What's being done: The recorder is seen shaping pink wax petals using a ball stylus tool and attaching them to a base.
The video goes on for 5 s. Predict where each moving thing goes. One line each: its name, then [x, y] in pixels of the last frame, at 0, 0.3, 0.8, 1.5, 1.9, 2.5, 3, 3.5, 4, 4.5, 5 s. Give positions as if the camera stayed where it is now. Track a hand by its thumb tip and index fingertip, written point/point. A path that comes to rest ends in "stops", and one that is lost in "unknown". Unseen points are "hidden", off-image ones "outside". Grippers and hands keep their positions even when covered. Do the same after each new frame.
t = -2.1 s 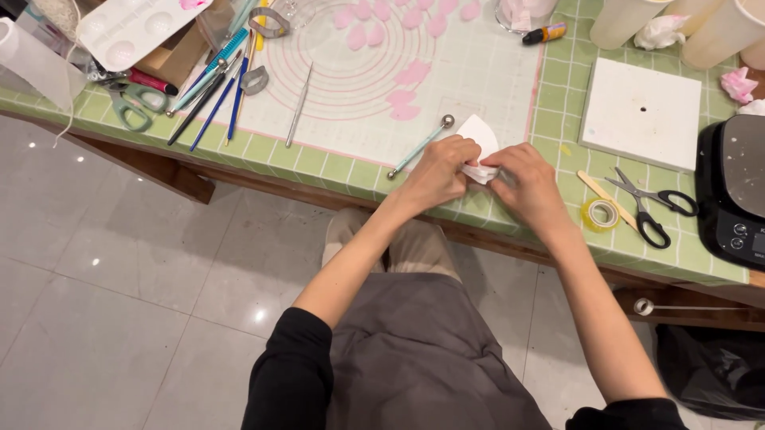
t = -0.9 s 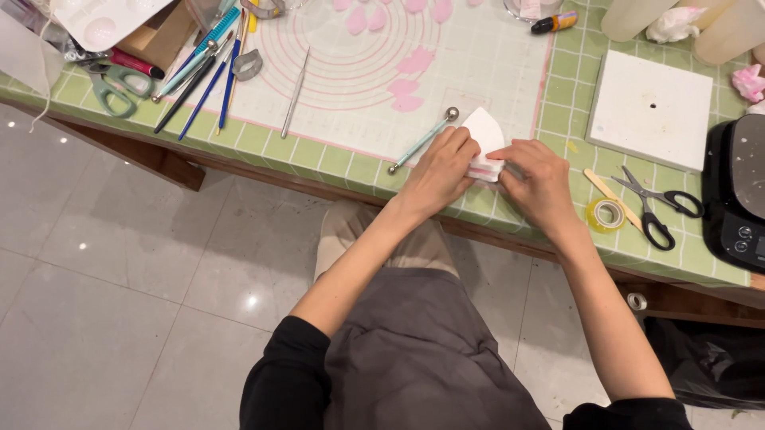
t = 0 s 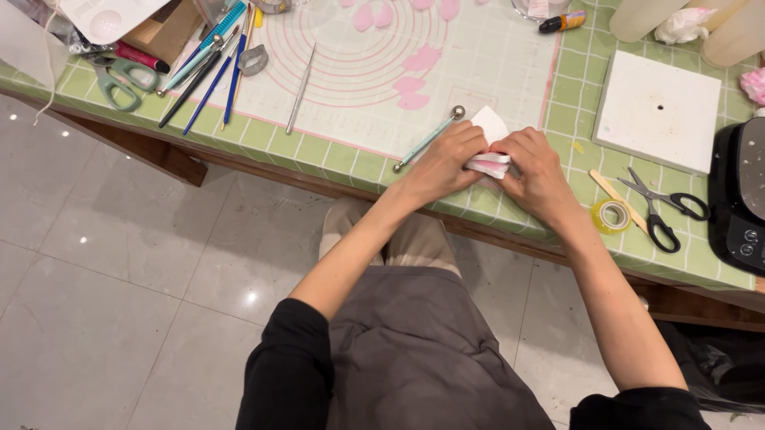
white leaf-shaped veiner mold, bottom half: [488, 171] [488, 174] [489, 174] [488, 174] [494, 179] [496, 177] [491, 163] [489, 157] [497, 152] [488, 165] [486, 179]
left hand: [481, 170]/[490, 151] [468, 164]/[478, 156] [468, 166]/[473, 158] [476, 168]/[475, 161] [497, 188]/[494, 164] [500, 181]/[499, 165] [477, 177]/[492, 148] [473, 164]/[484, 137] [479, 161]/[499, 128] [475, 165]/[485, 135] [469, 189]/[484, 162]
right hand: [492, 171]/[493, 149] [493, 174]/[494, 153] [505, 173]/[501, 159] [496, 180]/[501, 160] [501, 177]/[503, 163] [501, 176]/[505, 170] [485, 173]/[498, 154] [490, 169]/[495, 150] [491, 165]/[495, 148] [494, 175]/[504, 158] [490, 194]/[480, 195]

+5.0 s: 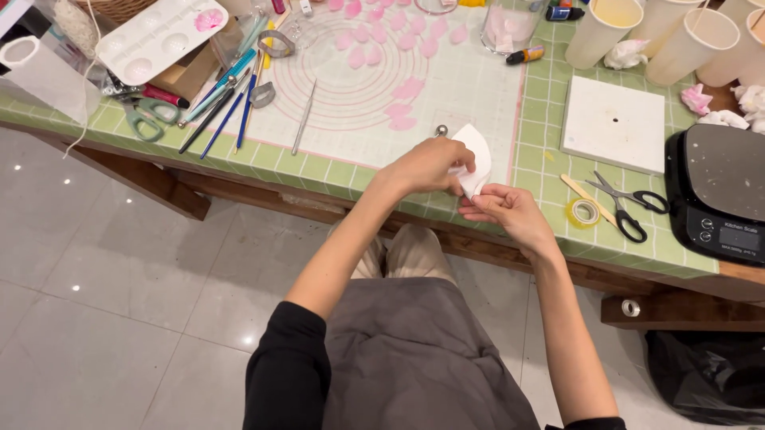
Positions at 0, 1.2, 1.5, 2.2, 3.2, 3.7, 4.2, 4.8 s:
teal ball stylus: [434, 137] [434, 137] [434, 137] [423, 146] [484, 220] [484, 217] [481, 218] [475, 218]
white leaf-shaped veiner mold, top half: [473, 150] [475, 125] stops
pink wax petal: hidden [475, 173] [457, 152] [502, 218] [508, 223] stops
left hand: [458, 193]/[469, 169] [472, 184]/[471, 173] [450, 154]/[454, 151] [424, 155]/[416, 141] [479, 226]/[461, 226] [474, 216]/[461, 230] [477, 225]/[459, 224] [468, 228]/[459, 222]
right hand: [477, 196]/[468, 199] [479, 198]/[469, 193] [499, 188]/[486, 197] [573, 191]/[511, 154] [585, 205]/[504, 162] [590, 208]/[511, 162] [586, 208]/[514, 164] [585, 202]/[508, 164]

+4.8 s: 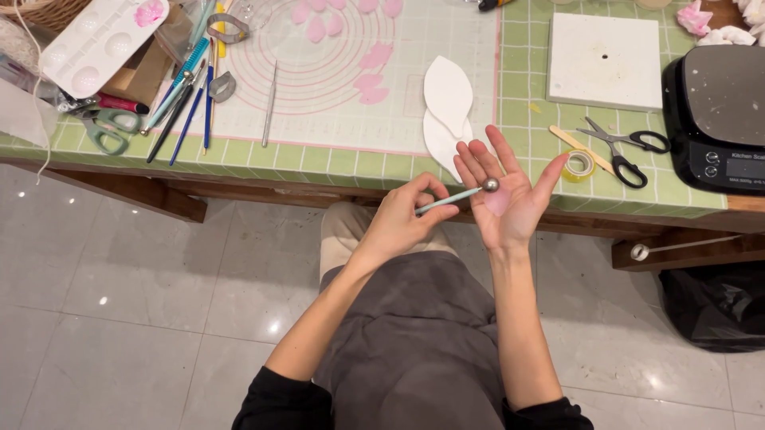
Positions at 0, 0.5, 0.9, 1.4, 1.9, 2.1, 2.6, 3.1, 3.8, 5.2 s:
teal ball stylus: [452, 198] [451, 206] [446, 197] [449, 208] [446, 202] [459, 210] [463, 205] [455, 201] [447, 193] [462, 214]
left hand: [452, 206]/[443, 201] [449, 209]/[439, 207] [444, 198]/[431, 201] [451, 214]/[435, 211] [445, 206]/[433, 218] [457, 215]/[445, 211] [463, 208]/[441, 219] [454, 209]/[452, 211] [442, 201]/[443, 217] [461, 216]/[456, 214]
right hand: [571, 161]/[486, 131] [572, 160]/[489, 129] [563, 162]/[483, 136] [571, 165]/[476, 138] [561, 162]/[471, 140] [569, 165]/[470, 139] [569, 175]/[483, 138] [564, 169]/[479, 140] [571, 170]/[478, 136] [583, 176]/[480, 138]

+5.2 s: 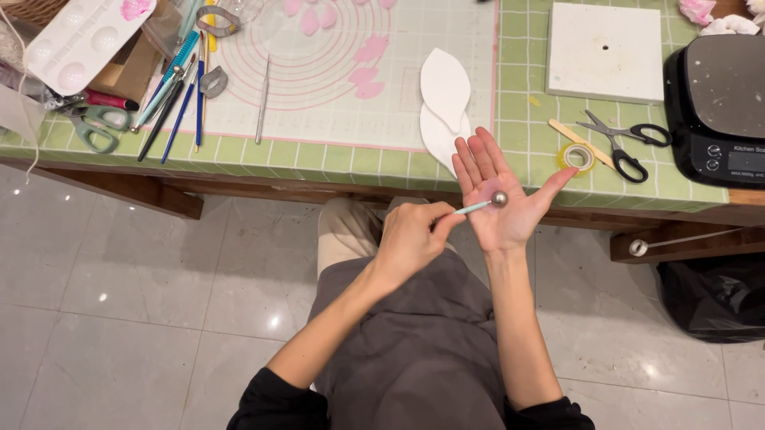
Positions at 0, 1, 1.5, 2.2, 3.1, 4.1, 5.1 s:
teal ball stylus: [461, 211] [441, 184] [396, 130] [380, 130] stops
pink wax petal: [491, 193] [504, 186] [493, 188] [434, 189] [431, 207] [430, 200] [424, 177]
left hand: [460, 214]/[455, 211] [432, 184]/[434, 212] [410, 133]/[408, 122] [431, 171]/[427, 170] [424, 196]/[428, 186] [415, 192]/[423, 177] [416, 180]/[414, 156]
right hand: [586, 172]/[480, 132] [590, 164]/[502, 118] [579, 155]/[497, 109] [456, 184]/[436, 177] [446, 198]/[426, 202] [444, 195]/[425, 190] [444, 180]/[440, 172]

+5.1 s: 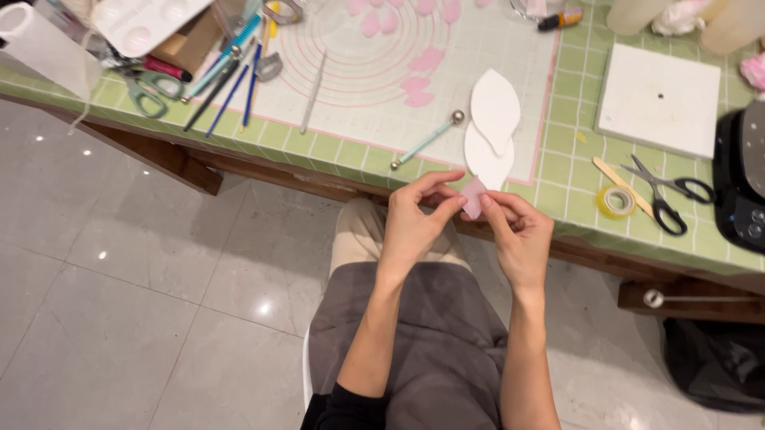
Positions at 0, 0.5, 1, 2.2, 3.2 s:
pink wax petal: [473, 198] [348, 47] [359, 20] [351, 39] [351, 39]
left hand: [460, 199]/[462, 175] [348, 55]/[343, 40] [350, 30]/[353, 22] [413, 88]/[427, 89] [416, 91]/[421, 89]
right hand: [485, 203]/[482, 194] [545, 145]/[540, 139] [549, 143]/[541, 141] [561, 144]/[548, 143] [517, 160]/[525, 139]

